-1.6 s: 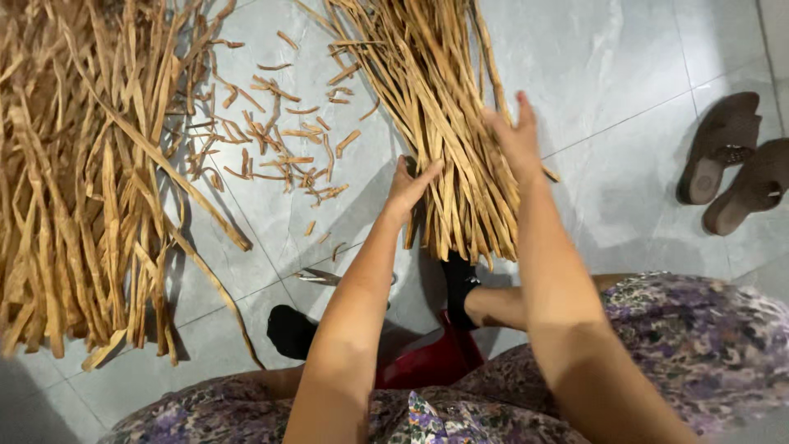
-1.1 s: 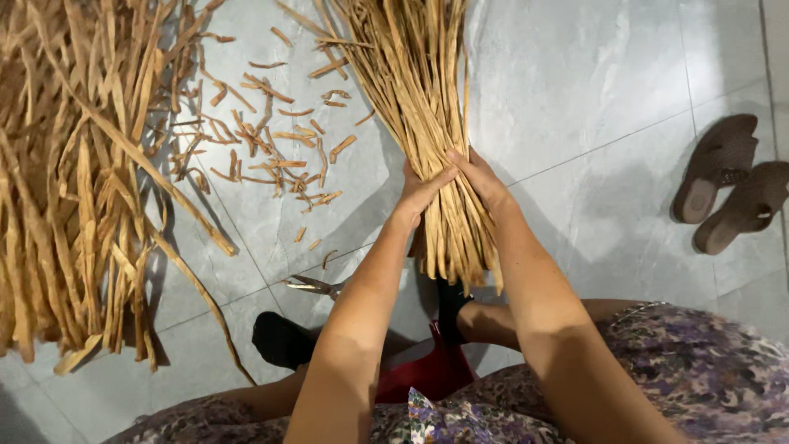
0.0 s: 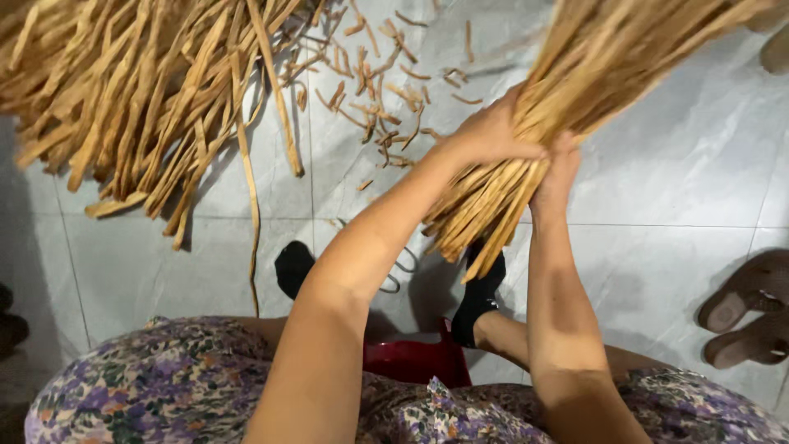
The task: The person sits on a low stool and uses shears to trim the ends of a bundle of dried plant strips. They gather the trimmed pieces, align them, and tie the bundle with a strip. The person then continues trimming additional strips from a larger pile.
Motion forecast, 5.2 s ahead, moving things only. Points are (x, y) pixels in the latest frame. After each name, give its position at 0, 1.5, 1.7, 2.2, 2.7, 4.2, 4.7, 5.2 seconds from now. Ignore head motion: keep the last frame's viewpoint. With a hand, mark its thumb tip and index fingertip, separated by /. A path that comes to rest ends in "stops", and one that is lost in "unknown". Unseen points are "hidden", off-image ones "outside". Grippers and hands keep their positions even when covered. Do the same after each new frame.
bundle of trimmed dried plant strips: (579, 86) (522, 127) (531, 124) (539, 127) (532, 118) (534, 152) (527, 144) (517, 137)
long thin dried plant strip: (253, 197) (253, 197) (253, 197) (253, 197) (275, 170) (508, 233) (458, 223) (422, 213)
left hand: (545, 157)/(530, 77) (336, 167)/(337, 156) (389, 154)/(371, 143) (385, 138)/(371, 125) (288, 194)/(280, 199) (457, 226)/(461, 152) (435, 146)/(447, 106) (434, 207)/(439, 125)
right hand: (568, 140)/(554, 116) (496, 173)/(465, 171) (489, 175)/(456, 173) (492, 174)/(455, 164) (477, 170)/(473, 175) (497, 228)/(492, 221) (470, 202)/(460, 202) (456, 170)/(448, 168)

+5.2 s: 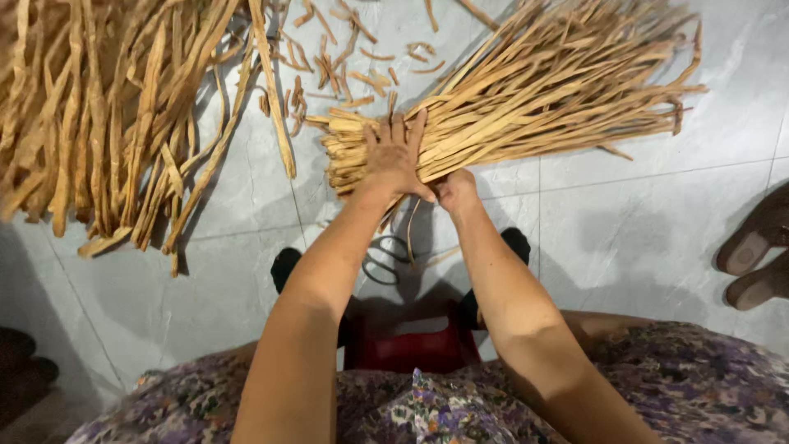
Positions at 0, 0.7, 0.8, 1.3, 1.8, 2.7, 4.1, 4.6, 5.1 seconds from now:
bundle of trimmed dried plant strips: (505, 109) (519, 114) (519, 114) (510, 121) (512, 113) (528, 120) (545, 100) (703, 90) (722, 208)
long thin dried plant strip: (417, 207) (634, 197) (685, 154) (647, 172) (561, 215) (478, 213) (464, 121) hidden hidden
left hand: (428, 199)/(418, 112) (439, 197)/(432, 110) (441, 201)/(434, 116) (419, 156)/(436, 114) (418, 155)/(418, 103) (443, 161)/(436, 114) (460, 105)/(453, 93) (586, 154)/(601, 46) unknown
right hand: (447, 154)/(438, 153) (606, 168)/(603, 159) (655, 156)/(654, 148) (644, 168)/(642, 180) (553, 215)/(546, 215) (457, 188)/(450, 191) (462, 112)/(463, 97) (726, 19)/(683, 44) unknown

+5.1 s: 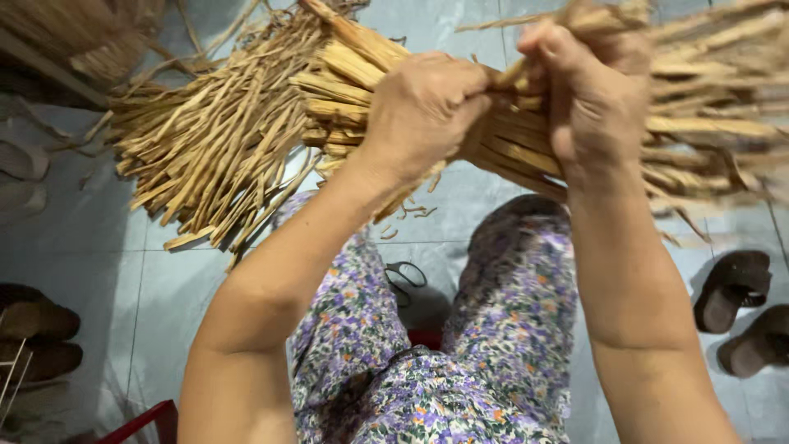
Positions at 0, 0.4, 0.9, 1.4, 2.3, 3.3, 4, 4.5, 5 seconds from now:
bundle of trimmed dried plant strips: (542, 130) (539, 153) (535, 169) (529, 177) (526, 177) (532, 182) (529, 174) (515, 166) (518, 164)
long thin dried plant strip: (508, 80) (516, 115) (508, 128) (508, 134) (505, 160) (493, 152) (498, 166) (485, 158) (491, 164)
left hand: (495, 100)/(481, 96) (499, 141)/(487, 120) (495, 147)/(486, 141) (492, 151)/(487, 144) (498, 153)/(501, 147) (491, 180)/(489, 157) (480, 153)/(484, 144) (469, 156)/(479, 138) (473, 166)/(472, 154)
right hand: (548, 33)/(547, 36) (557, 77)/(558, 72) (517, 154)/(536, 136) (534, 129)/(539, 119) (506, 182)/(514, 188) (500, 156)/(508, 148) (506, 182)/(514, 178) (478, 180)/(495, 166) (496, 166)/(497, 165)

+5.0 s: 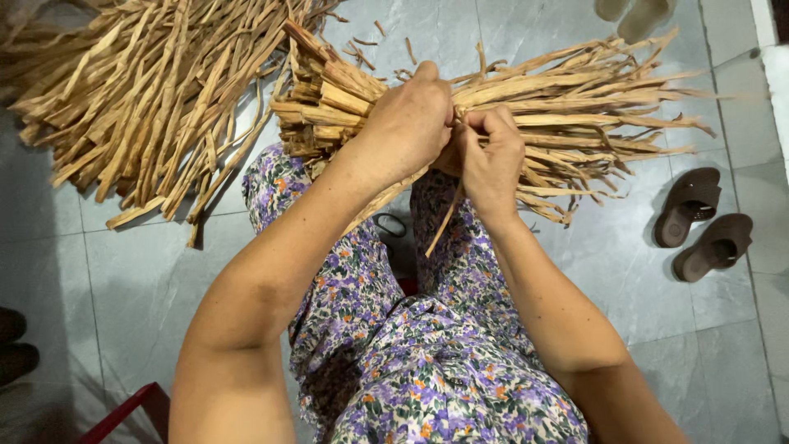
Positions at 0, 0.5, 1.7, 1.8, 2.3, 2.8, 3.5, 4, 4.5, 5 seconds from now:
bundle of trimmed dried plant strips: (487, 121) (481, 123) (489, 126) (489, 128) (492, 121) (424, 49) (413, 96) (389, 128) (397, 148) (409, 194)
long thin dried plant strip: (459, 123) (460, 128) (451, 127) (450, 129) (453, 127) (457, 163) (462, 213) (397, 193) (408, 216) (419, 238)
left hand: (439, 126)/(437, 113) (444, 123)/(438, 123) (440, 123)/(426, 121) (439, 123)/(425, 123) (443, 105)/(447, 95) (417, 189)/(380, 116) (377, 167)/(294, 9) (366, 155)/(284, 26) (392, 240)/(250, 35) (380, 192)/(341, 120)
right hand: (464, 124)/(464, 124) (461, 135)/(458, 137) (456, 139)/(466, 121) (456, 136)/(463, 118) (448, 176)/(456, 71) (457, 92)/outside (444, 133)/(434, 11) (471, 190)/outside (399, 207)/(393, 23) (383, 186)/(391, 121)

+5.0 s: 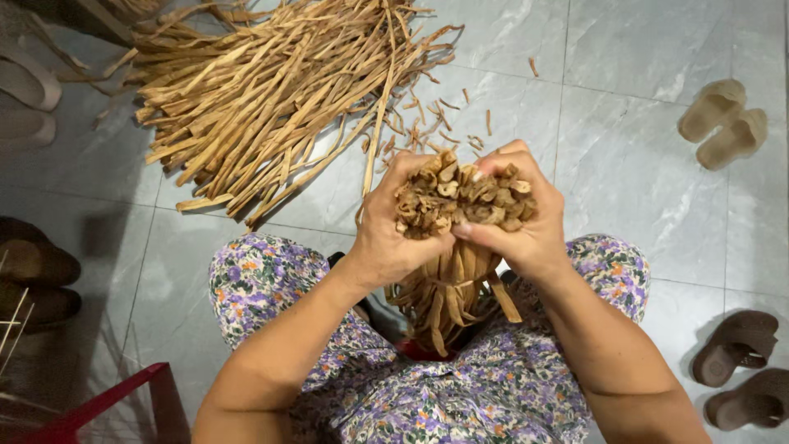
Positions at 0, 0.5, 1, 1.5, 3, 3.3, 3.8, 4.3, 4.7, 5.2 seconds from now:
bundle of trimmed dried plant strips: (459, 241) (445, 255) (441, 273) (437, 256) (433, 239) stops
long thin dried plant strip: (456, 284) (463, 300) (454, 320) (453, 307) (431, 306) stops
long wide dried plant strip: hidden hidden hidden hidden (296, 124) (372, 164) (452, 144) (499, 220) (434, 267) (413, 247)
left hand: (450, 232)/(438, 164) (456, 271)/(419, 158) (451, 267)/(427, 206) (455, 257)/(403, 154) (247, 201)/(257, 197) (285, 234)/(296, 216) (305, 201)/(312, 186) (336, 293)/(334, 265) (436, 327)/(422, 261) (393, 260)/(416, 249)
right hand: (456, 227)/(480, 175) (427, 277)/(431, 141) (416, 240)/(427, 207) (420, 231)/(422, 199) (468, 124)/(463, 107) (448, 110)/(419, 104) (501, 117)/(498, 125) (509, 248)/(516, 239) (449, 255)/(443, 235) (429, 292)/(420, 276)

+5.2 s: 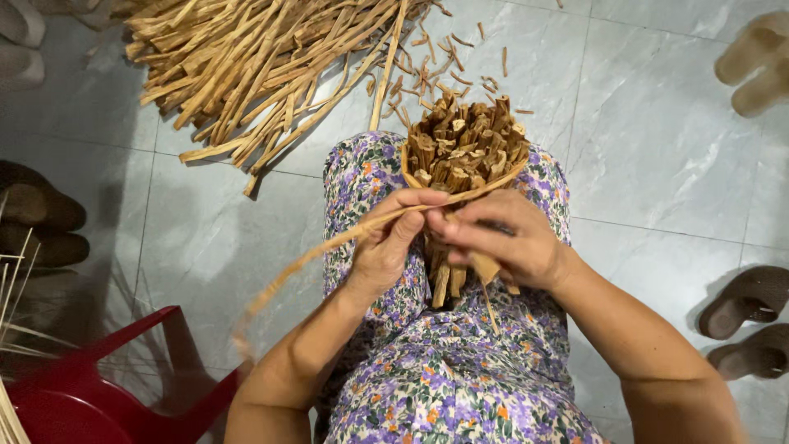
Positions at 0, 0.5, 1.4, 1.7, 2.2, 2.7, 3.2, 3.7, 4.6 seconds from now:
bundle of trimmed dried plant strips: (462, 179) (462, 179) (448, 232) (448, 238) (454, 261) (443, 256) (439, 251) (440, 253) (448, 259)
long thin dried plant strip: (488, 302) (488, 302) hidden hidden (465, 315) (468, 321) stops
long wide dried plant strip: (438, 201) (427, 235) (412, 265) (410, 268) (474, 279) (510, 233) (495, 232) (504, 226) (504, 246)
left hand: (416, 215)/(440, 204) (337, 210)/(370, 254) (353, 244)/(327, 294) (314, 234)/(306, 290) (477, 136)/(498, 150) (529, 199)/(499, 212) (545, 182)/(518, 218) (511, 203)/(523, 198) (519, 227)/(524, 205)
right hand: (454, 250)/(447, 232) (602, 211)/(576, 262) (581, 290)/(599, 316) (609, 280)/(625, 311) (633, 183)/(624, 243) (570, 137)/(544, 144) (556, 200)/(554, 200) (552, 276)/(522, 225) (525, 234)/(515, 225)

